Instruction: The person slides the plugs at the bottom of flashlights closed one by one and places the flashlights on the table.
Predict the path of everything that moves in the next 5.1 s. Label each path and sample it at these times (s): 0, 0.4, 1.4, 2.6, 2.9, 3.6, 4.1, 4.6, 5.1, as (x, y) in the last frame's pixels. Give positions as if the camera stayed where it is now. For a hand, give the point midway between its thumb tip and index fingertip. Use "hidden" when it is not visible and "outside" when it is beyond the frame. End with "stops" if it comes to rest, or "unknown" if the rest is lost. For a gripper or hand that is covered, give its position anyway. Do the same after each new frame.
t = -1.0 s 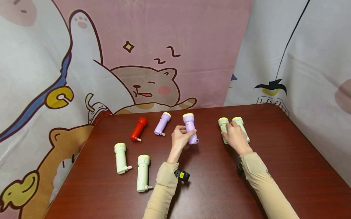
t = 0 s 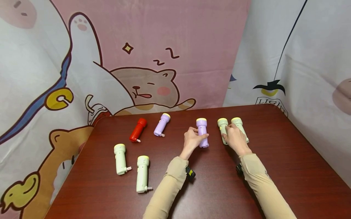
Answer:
purple flashlight: (202, 133) (208, 133) (211, 132) stops
left hand: (205, 134) (211, 134) (214, 131) (197, 129) (187, 127) (163, 119) (165, 124) stops

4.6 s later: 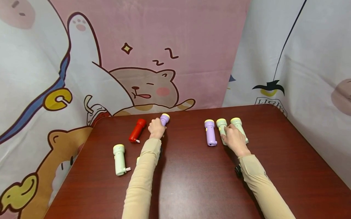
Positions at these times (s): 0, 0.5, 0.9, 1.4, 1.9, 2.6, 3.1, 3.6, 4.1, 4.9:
purple flashlight: (162, 124) (162, 124) (163, 124) (164, 122) (166, 123) (171, 125) (173, 127) (175, 128) (176, 128) (179, 128)
left hand: (164, 125) (165, 126) (165, 126) (166, 123) (169, 123) (173, 125) (176, 126) (177, 128) (179, 128) (182, 128)
right hand: (226, 134) (226, 134) (226, 133) (226, 133) (226, 133) (226, 132) (226, 131) (227, 131) (224, 130) (193, 136)

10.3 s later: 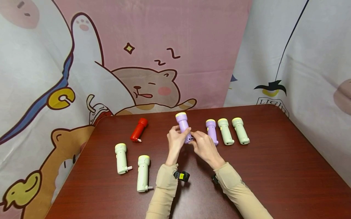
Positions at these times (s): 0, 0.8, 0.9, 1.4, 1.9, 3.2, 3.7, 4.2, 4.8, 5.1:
purple flashlight: (184, 128) (184, 128) (184, 128) (185, 128) (185, 127) (185, 130) (187, 131) (192, 133) (195, 133) (197, 133)
left hand: (187, 128) (188, 128) (188, 128) (188, 128) (188, 128) (188, 130) (189, 132) (195, 134) (198, 131) (200, 131)

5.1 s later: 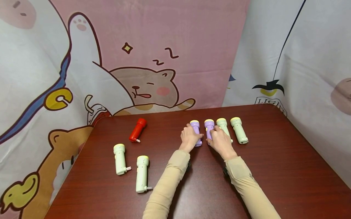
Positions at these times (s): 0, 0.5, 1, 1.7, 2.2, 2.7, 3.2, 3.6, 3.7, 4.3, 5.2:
pale green flashlight: (142, 174) (142, 174) (142, 174) (142, 174) (142, 174) (142, 174) (142, 174) (142, 174) (142, 174) (144, 171) (150, 160)
left hand: (198, 131) (198, 130) (196, 130) (186, 133) (171, 139) (155, 151) (146, 163) (146, 166) (146, 166) (146, 165) (155, 154)

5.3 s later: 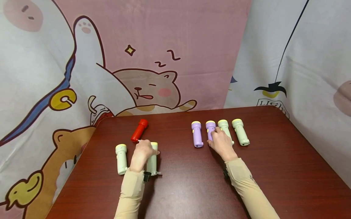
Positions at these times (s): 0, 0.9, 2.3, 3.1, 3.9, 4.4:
pale green flashlight: (152, 159) (162, 146) (171, 137) (173, 135) stops
left hand: (156, 154) (163, 141) (170, 132) (173, 130) (175, 130) (176, 129)
right hand: (212, 139) (212, 139) (207, 133) (188, 141) stops

